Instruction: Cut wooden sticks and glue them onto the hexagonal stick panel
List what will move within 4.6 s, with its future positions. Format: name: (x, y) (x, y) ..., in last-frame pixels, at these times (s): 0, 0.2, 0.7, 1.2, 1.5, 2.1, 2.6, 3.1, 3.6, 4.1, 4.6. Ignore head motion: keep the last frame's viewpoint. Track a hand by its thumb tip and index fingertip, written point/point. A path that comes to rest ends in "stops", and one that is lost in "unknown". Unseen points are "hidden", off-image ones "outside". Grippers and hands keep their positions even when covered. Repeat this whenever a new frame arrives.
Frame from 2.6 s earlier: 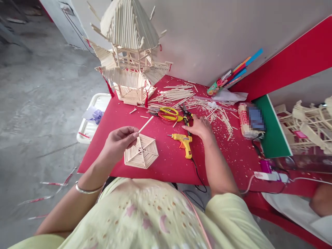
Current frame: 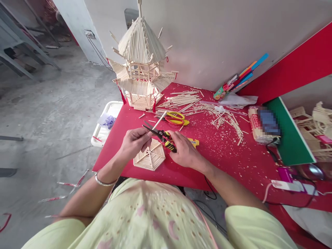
yellow hot glue gun: (193, 142) (193, 142) (193, 142) (193, 142) (193, 142) (191, 144) (193, 135) (153, 131) (150, 132) (152, 131) (155, 130)
black and yellow snips: (165, 136) (169, 136) (174, 135) (191, 136) (205, 127) stops
wooden stick: (159, 121) (159, 120) (151, 118) (144, 117) (138, 127) (141, 138) (140, 135) (136, 135) (135, 135) (137, 137) (137, 137)
left hand: (154, 133)/(150, 144) (154, 131)/(155, 137) (161, 123)/(160, 119) (151, 118)/(149, 120) (143, 126)/(141, 129) (143, 139)/(140, 141) (141, 136)/(140, 138) (135, 135)/(136, 136) (134, 136)/(135, 139) stops
right hand: (170, 150)/(165, 132) (174, 152)/(168, 132) (185, 157)/(169, 145) (190, 145)/(186, 138) (204, 132)/(214, 124) (193, 154)/(197, 148) (191, 146)/(191, 144) (152, 134)/(157, 133) (150, 133)/(154, 133) (152, 133)/(157, 133) (155, 132)/(159, 131)

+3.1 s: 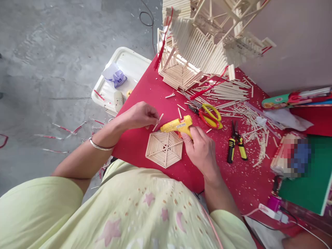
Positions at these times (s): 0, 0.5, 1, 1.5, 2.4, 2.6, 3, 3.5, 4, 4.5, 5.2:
yellow hot glue gun: (181, 126) (175, 122) (179, 123) (183, 122) (183, 122) (183, 123) (182, 123) (181, 124) (187, 127) (185, 142) (197, 153)
wooden stick: (158, 122) (157, 123) (158, 126) (158, 126) (159, 126) (159, 126) (159, 126) (159, 127) (159, 127) (156, 128) (168, 128)
left hand: (157, 122)/(157, 124) (156, 124)/(155, 127) (157, 125)/(157, 128) (156, 125)/(157, 128) (156, 125)/(157, 129) (156, 125)/(157, 129) (156, 125)/(157, 129) (156, 126)/(156, 130) (156, 126)/(155, 130) (154, 128)/(155, 129) (167, 129)/(165, 130)
right hand: (183, 133)/(185, 131) (179, 130)/(181, 128) (182, 131)/(185, 129) (186, 131)/(188, 129) (186, 131)/(188, 129) (185, 131)/(188, 129) (185, 131)/(188, 129) (185, 132)/(187, 132) (189, 135)/(190, 138) (186, 147)/(186, 146) (195, 159)/(193, 157)

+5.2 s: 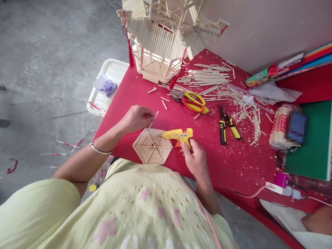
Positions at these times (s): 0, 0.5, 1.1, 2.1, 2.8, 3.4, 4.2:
yellow hot glue gun: (182, 136) (180, 121) (177, 121) (178, 120) (183, 119) stops
right hand: (183, 143)/(183, 142) (182, 126)/(183, 129) (179, 125)/(179, 128) (180, 124)/(180, 126) (186, 123)/(186, 125) stops

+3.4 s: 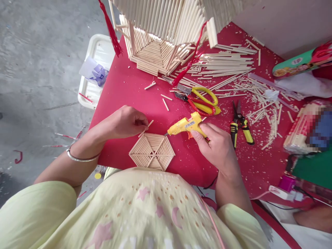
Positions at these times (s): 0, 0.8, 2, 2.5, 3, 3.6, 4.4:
yellow hot glue gun: (189, 124) (187, 123) (186, 123) (185, 123) (184, 122) (178, 122) (171, 122)
right hand: (193, 133)/(192, 129) (193, 130)/(192, 129) (191, 130)/(190, 130) (189, 130)/(189, 130) (188, 129)/(188, 129) (183, 129)/(183, 130) (174, 129)/(174, 128)

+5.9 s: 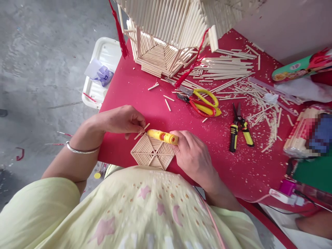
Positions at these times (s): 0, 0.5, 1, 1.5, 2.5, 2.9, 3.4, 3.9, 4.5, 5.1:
yellow hot glue gun: (165, 137) (166, 136) (176, 128) (186, 126) (173, 121) (174, 122) (181, 124) (191, 127) (194, 127) (196, 127)
wooden stick: (142, 131) (142, 131) (142, 131) (143, 131) (150, 122) (151, 122) (155, 125) (158, 130) (158, 133) (158, 134)
left hand: (142, 131)/(140, 135) (142, 131)/(139, 135) (139, 130)/(138, 135) (141, 131)/(138, 135) (151, 121)/(147, 123) (152, 121)/(148, 123) (155, 124)/(155, 125) (156, 128)/(157, 130) (155, 129)/(158, 133) (153, 128)/(158, 134)
right hand: (174, 141)/(171, 135) (173, 141)/(172, 134) (181, 134)/(181, 135) (191, 133)/(192, 136) (177, 131)/(178, 128) (180, 132)/(180, 129) (186, 134)/(186, 134) (195, 136)/(195, 136) (197, 137)/(199, 136) (196, 136)/(199, 138)

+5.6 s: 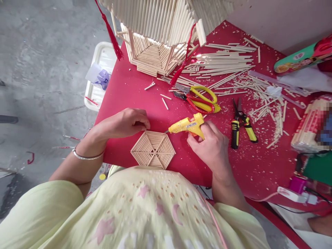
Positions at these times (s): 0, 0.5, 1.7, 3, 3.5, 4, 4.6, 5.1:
hexagonal stick panel: (153, 150) (153, 150) (153, 152) (162, 140) stops
yellow hot glue gun: (191, 124) (190, 124) (210, 145) (224, 148) (224, 148) (224, 148) (224, 148) (222, 141)
wooden stick: hidden hidden hidden hidden (151, 125) (149, 124) (158, 115) (154, 116)
left hand: (146, 125)/(148, 131) (145, 126)/(148, 132) (139, 141)/(134, 138) (141, 130)/(140, 127) (142, 144)/(143, 144) (140, 138)/(140, 137) (145, 119)/(146, 119) (142, 119)/(144, 120)
right hand: (194, 133)/(196, 134) (194, 134)/(196, 133) (205, 152)/(208, 153) unknown

